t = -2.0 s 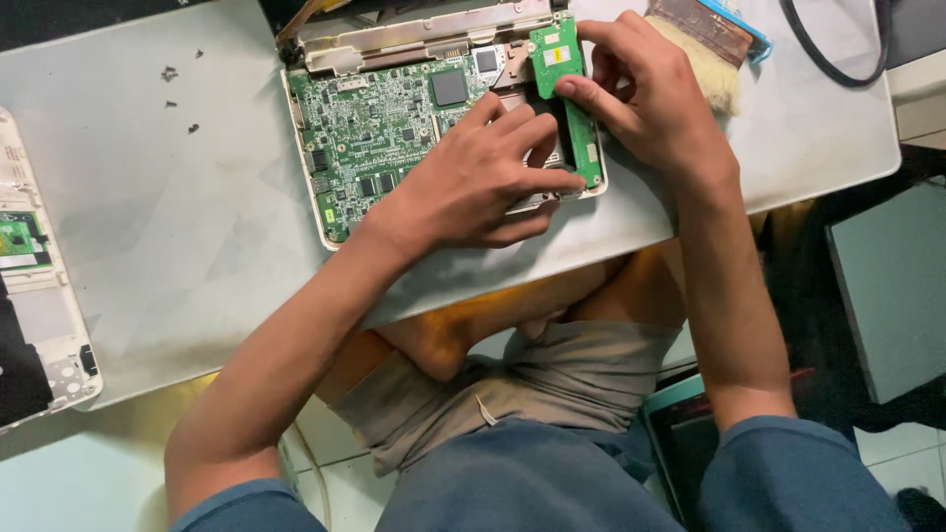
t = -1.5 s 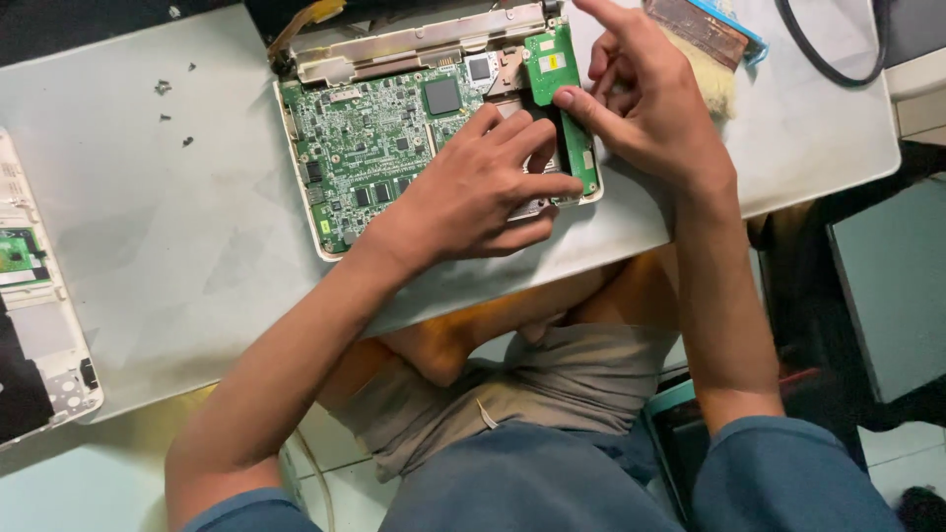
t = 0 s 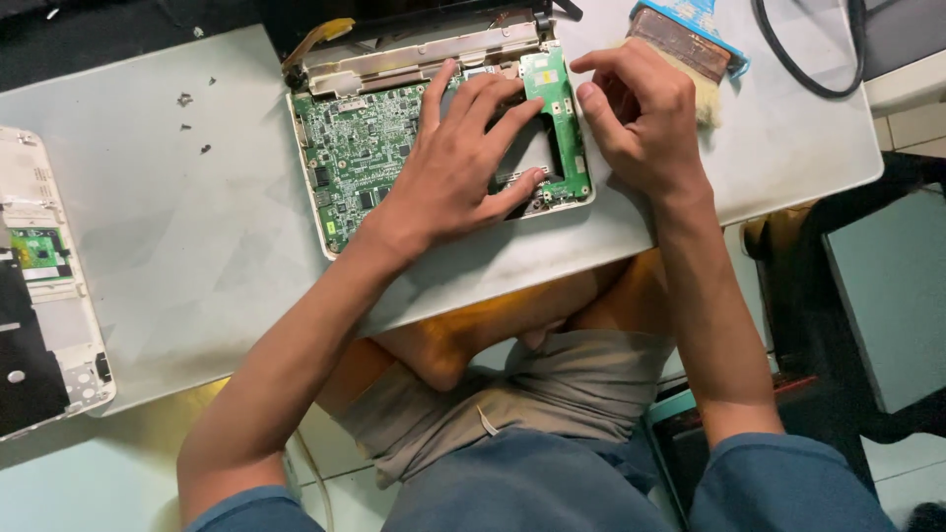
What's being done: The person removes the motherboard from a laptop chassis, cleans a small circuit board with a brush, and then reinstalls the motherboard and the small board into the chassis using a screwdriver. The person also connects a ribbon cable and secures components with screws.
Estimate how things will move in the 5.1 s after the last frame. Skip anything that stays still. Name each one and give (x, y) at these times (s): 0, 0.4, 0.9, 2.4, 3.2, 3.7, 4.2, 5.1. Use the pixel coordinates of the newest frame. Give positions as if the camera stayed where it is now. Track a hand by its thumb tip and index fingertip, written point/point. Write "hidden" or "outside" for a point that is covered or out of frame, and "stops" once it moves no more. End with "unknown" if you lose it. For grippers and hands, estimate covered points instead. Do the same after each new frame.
left hand: (545, 171)/(541, 101) (544, 171)/(540, 110) (555, 186)/(537, 83) (560, 160)/(544, 73) (386, 22)/(383, 49) (400, 29)/(395, 57) (401, 36)/(395, 60) (405, 40)/(397, 67)
right hand: (582, 85)/(572, 73) (573, 106)/(561, 91) (571, 113)/(558, 95) (628, 79)/(613, 71) outside outside outside outside

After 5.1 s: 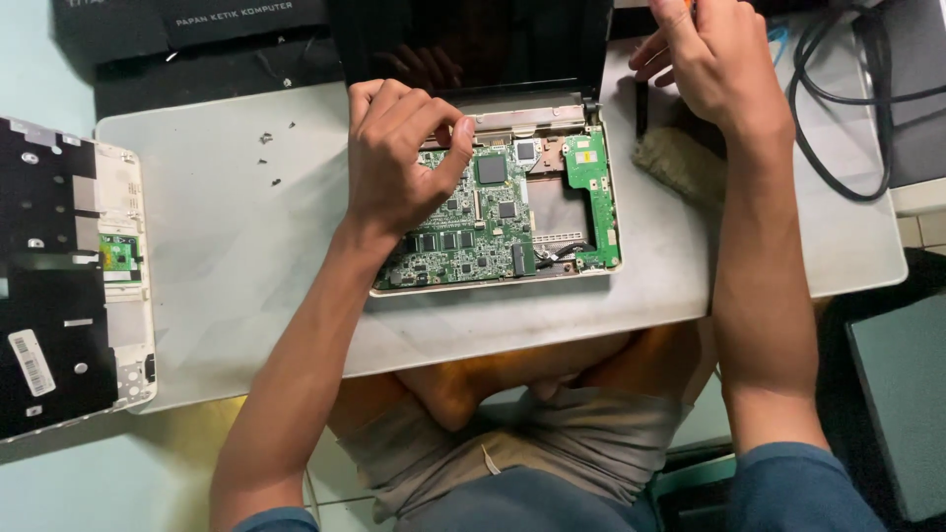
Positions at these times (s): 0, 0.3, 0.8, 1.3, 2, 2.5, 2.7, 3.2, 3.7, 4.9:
orange and black screwdriver: (689, 6) (707, 41) (645, 14) (615, 75) (610, 51) (592, 64) (596, 66) (596, 75) (617, 53) (518, 106)
tiny dark screw: (275, 182) (275, 182) (275, 182) (275, 182) (275, 182) (275, 182) (275, 182) (282, 172) (479, 179) (473, 168)
left hand: (468, 120)/(456, 139) (460, 117)/(453, 136) (132, 55)/(174, 97) (259, 185)/(277, 180) (400, 176)/(400, 171) (338, 143)/(337, 150) (255, 163)/(266, 167) (281, 176)/(281, 185) (477, 186)/(469, 176) (468, 176)/(466, 160)
right hand: outside/(655, 47) outside/(675, 35) (649, 28)/(642, 32) (621, 94)/(619, 78) (617, 72)/(612, 60) (593, 81)/(608, 71) (597, 85)/(613, 70) (599, 93)/(609, 72) (621, 45)/(620, 24) (524, 96)/(540, 57)

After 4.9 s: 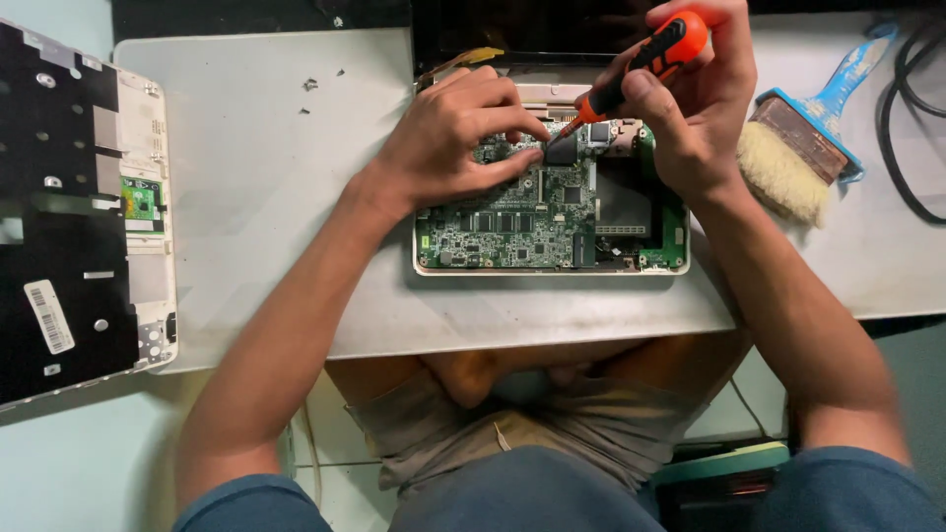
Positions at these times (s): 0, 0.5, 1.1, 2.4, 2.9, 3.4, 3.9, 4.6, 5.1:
orange and black screwdriver: (628, 81) (626, 77) (631, 79) (628, 77) (632, 82) (629, 85) (719, 48) (701, 55) (702, 64)
tiny dark screw: (545, 145) (541, 139) (544, 139) (543, 132) (542, 129) (541, 126) (647, 126) (638, 134) (642, 140)
left hand: (537, 153)/(539, 134) (536, 142)/(533, 136) (538, 144)/(529, 136) (540, 140)/(532, 131) (538, 135)/(531, 130) (539, 126)/(528, 128) (543, 137)/(541, 119) stops
right hand: (632, 70)/(658, 25) (629, 66)/(661, 26) (633, 69)/(665, 29) (627, 71)/(665, 25) (635, 94)/(669, 41) (608, 86)/(657, 32) (699, 46)/(748, 16) (681, 65)/(709, 20) (736, 60)/(690, 12)

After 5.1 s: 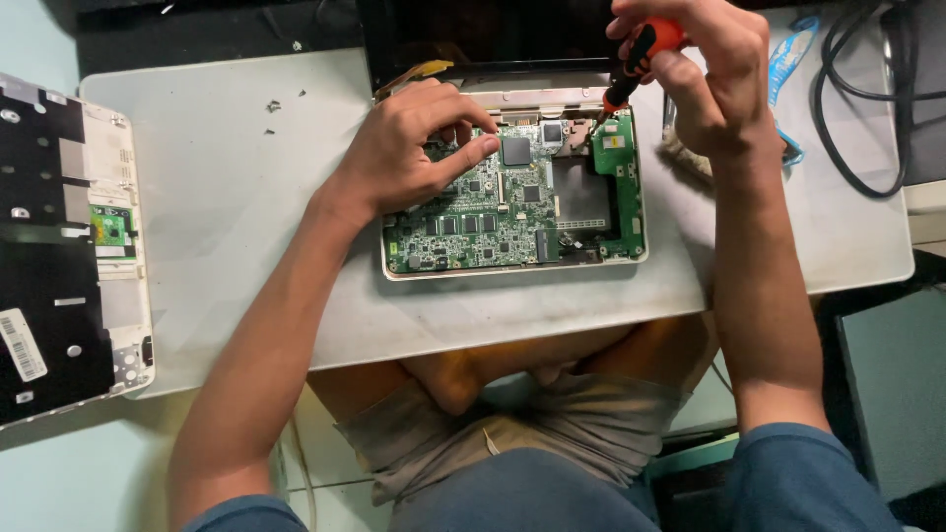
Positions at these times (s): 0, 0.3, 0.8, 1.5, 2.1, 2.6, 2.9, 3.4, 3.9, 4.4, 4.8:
orange and black screwdriver: (634, 62) (645, 77) (657, 72) (635, 59) (623, 71) (632, 71) (632, 77) (640, 76) (631, 83) (618, 92) (631, 66)
left hand: (496, 141)/(488, 139) (559, 147)/(558, 114) (625, 106)/(630, 89) (610, 86)/(612, 95) (608, 116)/(610, 101) (627, 120)/(615, 80) (627, 116)/(614, 94) (624, 119)/(623, 78) (562, 99)/(600, 67) (558, 112)/(594, 81) (555, 103)/(597, 75)
right hand: (662, 56)/(618, 16) (593, 62)/(623, 45) (660, 69)/(623, 23) (631, 70)/(609, 25) (603, 64)/(606, 35) (638, 84)/(602, 28) (561, 87)/(627, 56) (660, 97)/(607, 46) (640, 95)/(643, 54) (593, 109)/(643, 65) (600, 92)/(651, 39)

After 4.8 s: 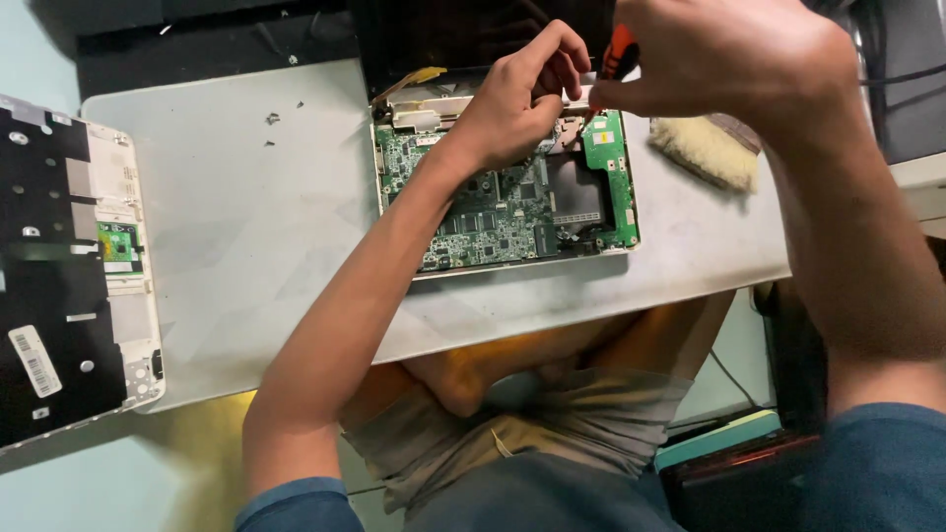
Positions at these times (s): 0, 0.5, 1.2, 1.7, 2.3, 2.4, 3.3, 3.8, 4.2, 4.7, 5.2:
orange and black screwdriver: (615, 62) (598, 69) (510, 105) (564, 100) (528, 122) (536, 113) (562, 78) (559, 81) (541, 90) (655, 16) (621, 59)
tiny dark screw: hidden hidden (402, 109) (447, 137) (443, 127) (443, 126) (466, 108) (470, 111) (464, 117) (561, 47) (559, 118)
left hand: (544, 100)/(583, 72) (554, 98)/(580, 68) (390, 111)/(386, 112) (440, 143)/(438, 141) (435, 125)/(434, 131) (440, 130)/(441, 136) (468, 113)/(459, 115) (474, 118)/(463, 117) (467, 124)/(456, 122) (545, 209)/(568, 133) (557, 215)/(551, 160)
right hand: (587, 88)/(632, 35) (578, 92)/(635, 66) (491, 117)/(496, 101) (551, 101)/(551, 96) (509, 122)/(517, 122) (516, 111)/(524, 109) (545, 71)/(550, 69) (545, 75)/(549, 73) (530, 98)/(530, 80) outside (600, 51)/(614, 57)

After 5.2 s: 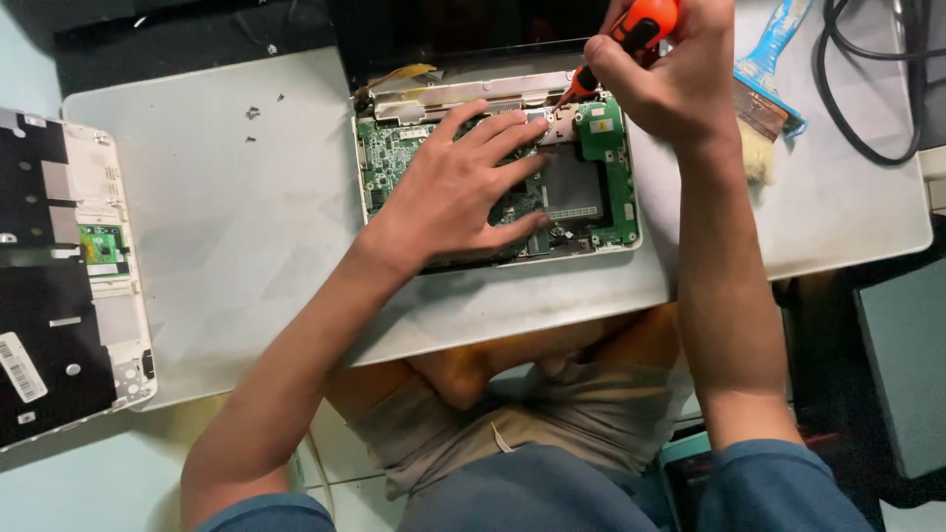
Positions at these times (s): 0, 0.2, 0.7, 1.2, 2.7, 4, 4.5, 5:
orange and black screwdriver: (618, 47) (605, 56) (602, 57) (582, 54) (575, 50) (570, 52) (574, 48) (561, 61)
tiny dark screw: (551, 114) (548, 121) (545, 125) (551, 133) hidden hidden hidden hidden
left hand: (550, 217)/(544, 158) (551, 214)/(542, 157) (549, 215)/(540, 158) (534, 191)/(553, 154) (565, 94)/(566, 87) (563, 104)/(568, 65) (558, 98)/(563, 93) (558, 109)/(563, 83)
right hand: (594, 39)/(609, 46) (584, 52)/(599, 57) (582, 52)/(594, 54) (612, 56)/(546, 9) (527, 56)/(558, 33) (546, 41)/(549, 19) (544, 29)/(550, 15) (537, 57)/(579, 50)

